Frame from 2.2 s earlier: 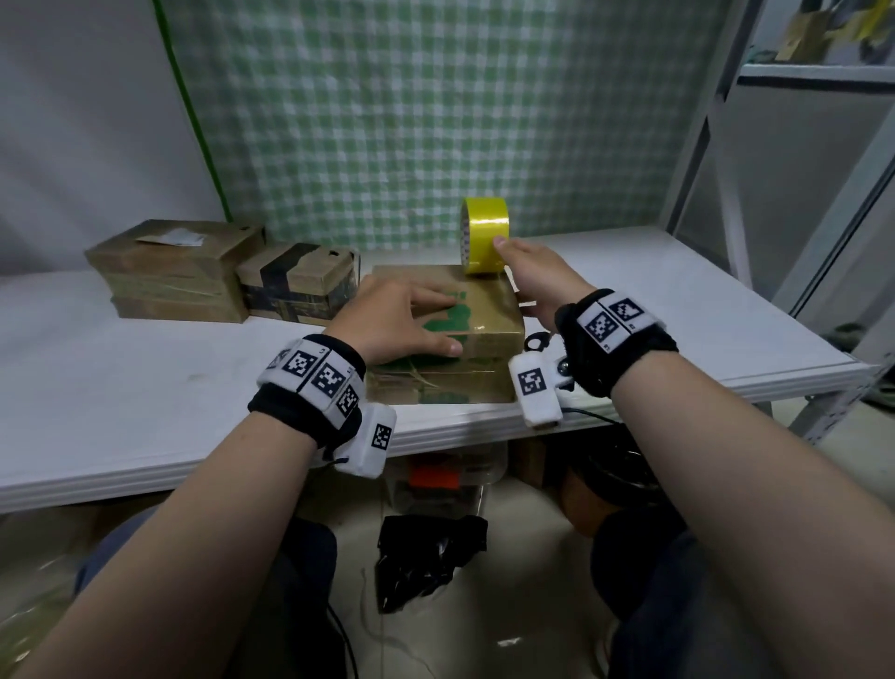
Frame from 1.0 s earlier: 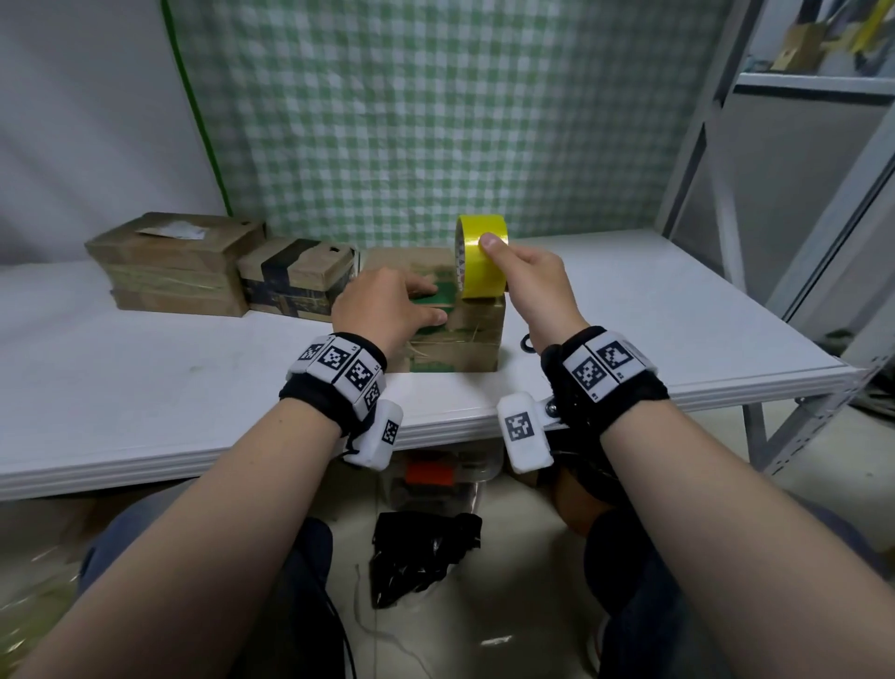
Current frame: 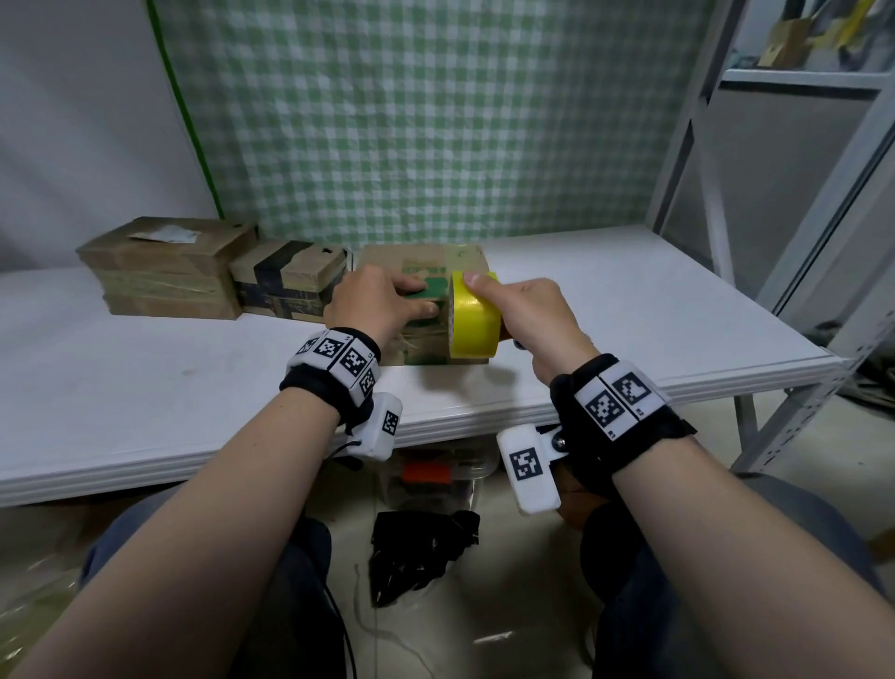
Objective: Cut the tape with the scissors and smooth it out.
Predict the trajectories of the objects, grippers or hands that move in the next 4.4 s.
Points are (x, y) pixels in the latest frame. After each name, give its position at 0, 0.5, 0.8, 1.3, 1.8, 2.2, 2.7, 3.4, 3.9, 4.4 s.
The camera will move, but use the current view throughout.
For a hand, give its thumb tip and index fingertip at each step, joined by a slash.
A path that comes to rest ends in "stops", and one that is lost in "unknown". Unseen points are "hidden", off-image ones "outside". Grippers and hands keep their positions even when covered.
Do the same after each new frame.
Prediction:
yellow tape roll: (474, 315) (473, 330) (473, 330) (470, 333) (467, 383) (474, 411) (440, 387) stops
black-handled scissors: (535, 332) (535, 332) (535, 332) (535, 332) (535, 332) (535, 332) (535, 332) (535, 332) (570, 347) (546, 323)
left hand: (438, 305)/(421, 285) (432, 305)/(426, 284) (412, 277)/(425, 273) (469, 293)/(464, 282) (475, 334)/(470, 345) (481, 357)/(477, 367) (447, 337)/(449, 341) (448, 338)/(452, 348) (449, 338)/(461, 354) (450, 341)/(460, 356)
right hand: (465, 272)/(480, 309) (461, 300)/(482, 313) (511, 234)/(485, 264) (473, 255)/(457, 279) (461, 282)/(446, 284) (460, 297)/(448, 281) (447, 283)/(437, 270) (532, 343)/(569, 327) (555, 365)/(586, 354) (531, 328)/(550, 346)

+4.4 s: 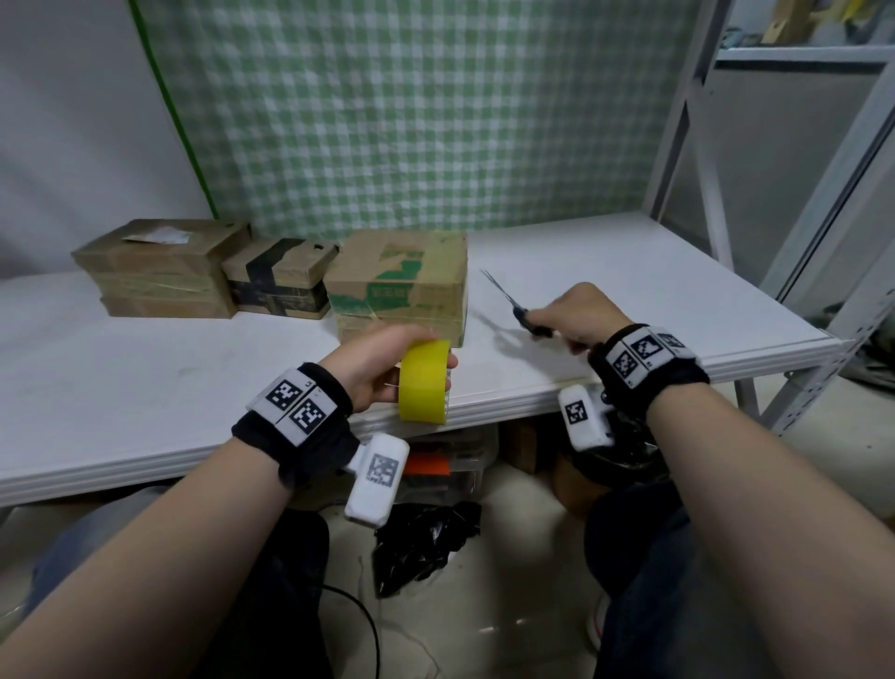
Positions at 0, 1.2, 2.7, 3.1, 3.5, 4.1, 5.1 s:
yellow tape roll: (424, 381) (413, 391) (402, 401) (396, 409) (375, 416) (376, 269) (389, 296)
black-handled scissors: (519, 309) (489, 351) (469, 360) (470, 367) (477, 371) (474, 372) (558, 281)
left hand: (436, 332)/(448, 348) (430, 337)/(438, 350) (431, 346)/(424, 359) (425, 356)/(419, 366) (409, 366)/(411, 373) (368, 233)/(361, 227) (380, 253)/(376, 245)
right hand: (520, 317)/(540, 335) (496, 357)/(500, 369) (469, 371)/(501, 380) (477, 387)/(500, 380) (486, 393)/(501, 382) (478, 396)/(493, 377) (530, 292)/(563, 302)

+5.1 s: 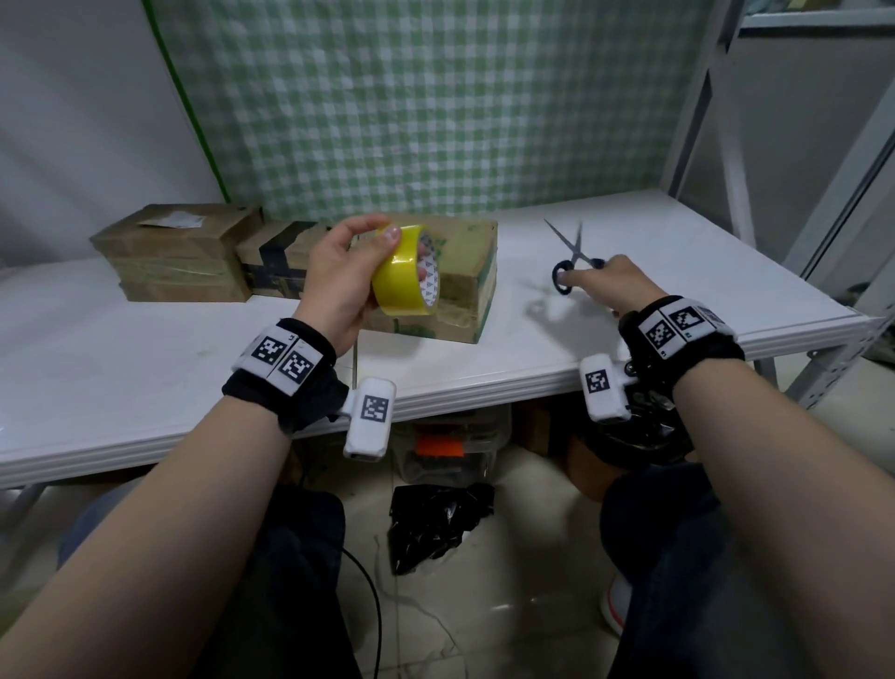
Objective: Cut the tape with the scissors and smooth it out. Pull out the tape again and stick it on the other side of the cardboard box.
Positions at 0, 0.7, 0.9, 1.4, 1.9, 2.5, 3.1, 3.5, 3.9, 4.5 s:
yellow tape roll: (407, 270) (450, 289) (434, 287) (378, 278) (293, 313) stops
cardboard box with green print: (431, 279) (431, 279) (431, 279) (431, 279) (431, 279) (411, 271) (418, 260) stops
black-handled scissors: (576, 256) (545, 295) stops
left hand: (394, 231)/(390, 224) (447, 260)/(451, 248) (441, 251)/(450, 244) (410, 241)/(410, 229) (319, 301)/(321, 276) (388, 253)/(353, 235) (392, 225)/(363, 189) (398, 219)/(371, 190) (402, 212)/(375, 188) (406, 201)/(381, 180)
right hand: (546, 271)/(579, 282) (468, 265)/(473, 257) (463, 266)/(467, 257) (429, 266)/(427, 250) (455, 240)/(446, 262) (480, 208)/(459, 228) (465, 152)/(468, 200) (438, 169)/(445, 168) (429, 199)/(437, 166) (436, 250)/(440, 237)

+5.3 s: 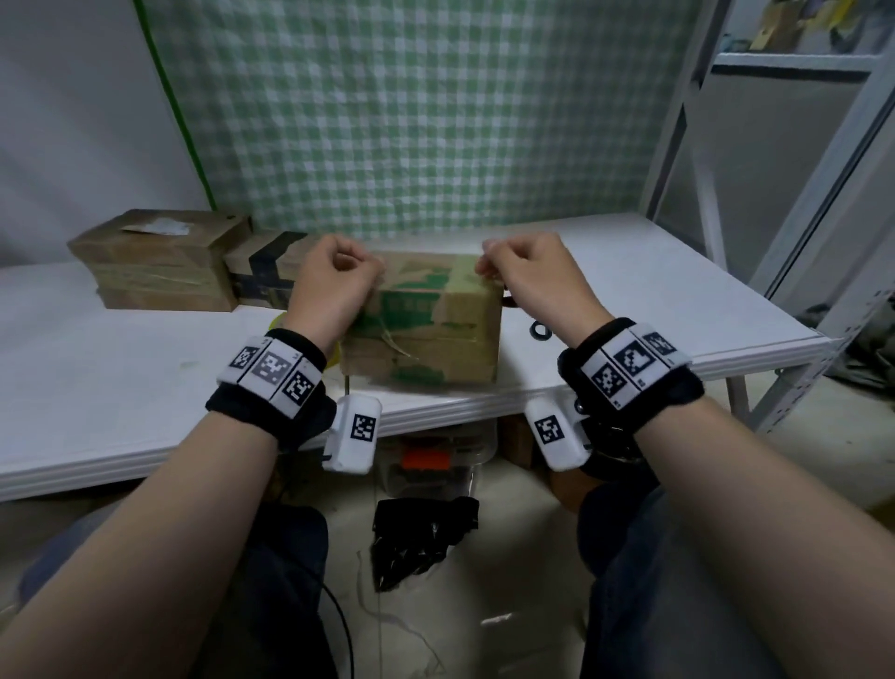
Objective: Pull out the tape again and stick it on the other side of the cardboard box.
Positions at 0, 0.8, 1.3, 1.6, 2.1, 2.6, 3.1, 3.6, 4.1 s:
cardboard box with green print: (422, 318) (422, 335) (421, 335) (421, 332) (427, 296) (428, 310) (431, 308) (426, 297) (428, 322)
left hand: (381, 254)/(371, 259) (413, 295)/(370, 267) (410, 296)/(370, 268) (382, 273)/(353, 260) (385, 205)/(354, 230) (398, 245)/(356, 236) (398, 246)/(359, 239) (395, 242)/(356, 233) (405, 256)/(344, 240)
right hand: (487, 239)/(477, 276) (442, 283)/(459, 273) (476, 255)/(476, 286) (480, 242)/(475, 290) (475, 215)/(472, 246) (439, 250)/(455, 253) (460, 223)/(472, 261) (473, 194)/(478, 240) (484, 251)/(467, 262)

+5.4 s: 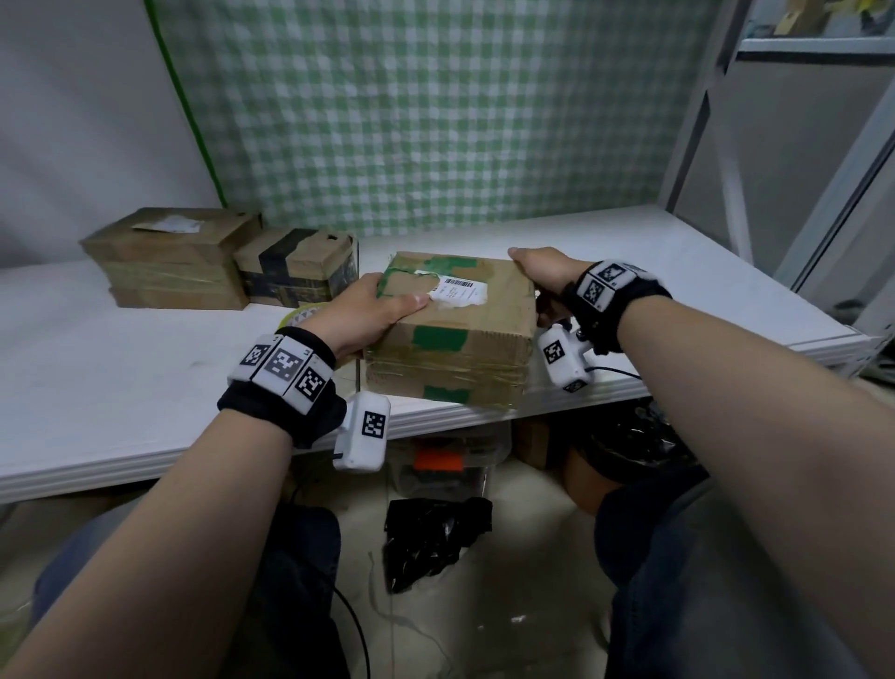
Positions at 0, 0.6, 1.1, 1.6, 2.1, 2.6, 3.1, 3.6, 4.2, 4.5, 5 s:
yellow tape roll: (306, 328) (306, 328) (306, 328) (306, 328) (335, 339) (372, 335) (440, 355) (471, 343) (459, 370) (429, 338) (432, 319)
cardboard box with green print: (452, 329) (466, 315) (469, 316) (442, 306) (446, 308) (461, 293) (418, 290) stops
left hand: (421, 295)/(417, 295) (402, 291)/(413, 293) (402, 266)/(388, 274) (402, 282)/(387, 287) (347, 355)/(331, 349) (371, 310)/(367, 309) (437, 306)/(458, 318) (463, 304)/(434, 288) (474, 304)/(464, 303) (467, 283)/(464, 294) (463, 279)/(439, 266)
right hand: (510, 251)/(514, 288) (513, 264)/(512, 255) (550, 227)/(530, 224) (508, 262)/(501, 266) (421, 320)/(444, 287) (474, 298)/(475, 270) (477, 241)/(458, 262) (462, 279)/(467, 285) (460, 261)/(473, 273) (454, 229)/(466, 241) (455, 208)/(467, 220)

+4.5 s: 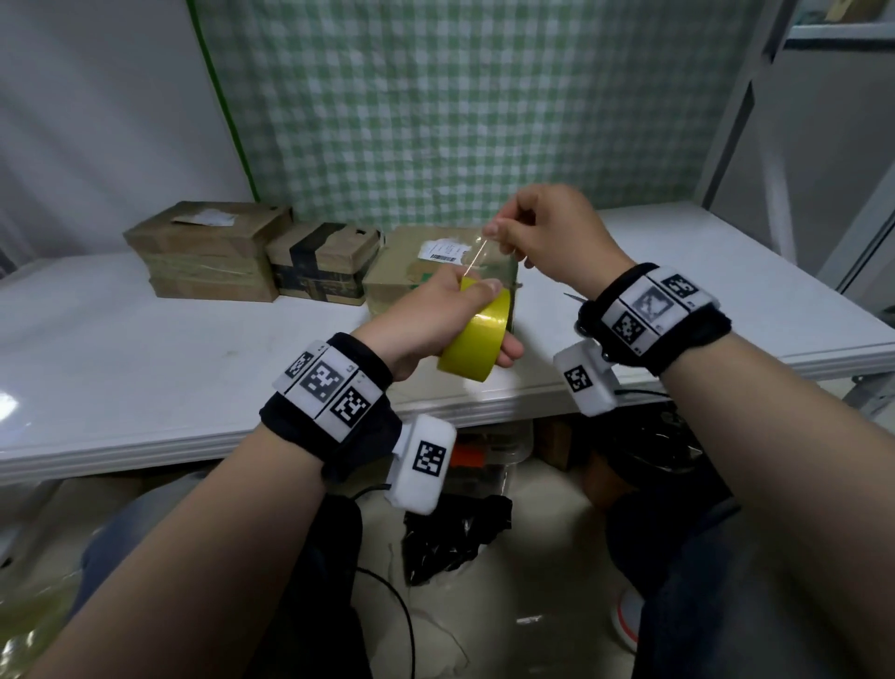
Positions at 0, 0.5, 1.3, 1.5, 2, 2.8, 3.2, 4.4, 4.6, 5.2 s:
yellow tape roll: (475, 330) (476, 320) (469, 315) (471, 312) (489, 316) (484, 334) (481, 341) (500, 357) stops
black-handled scissors: (585, 301) (585, 301) (585, 301) (585, 301) (585, 301) (585, 301) (585, 301) (585, 301) (585, 301) (613, 317)
left hand: (497, 278)/(494, 290) (493, 275)/(467, 261) (485, 269)/(476, 252) (486, 270)/(480, 261) (504, 274)/(491, 264) (509, 290)/(508, 287) (505, 302)/(483, 276) (501, 315)/(498, 324) stops
right hand: (484, 223)/(496, 236) (485, 203)/(497, 215) (485, 196)/(495, 209) (491, 204)/(502, 217) (497, 217)/(506, 224) (493, 235)/(494, 223) (491, 236)/(500, 252) (483, 277)/(487, 251) (517, 238)/(522, 226) (594, 337)/(634, 332)

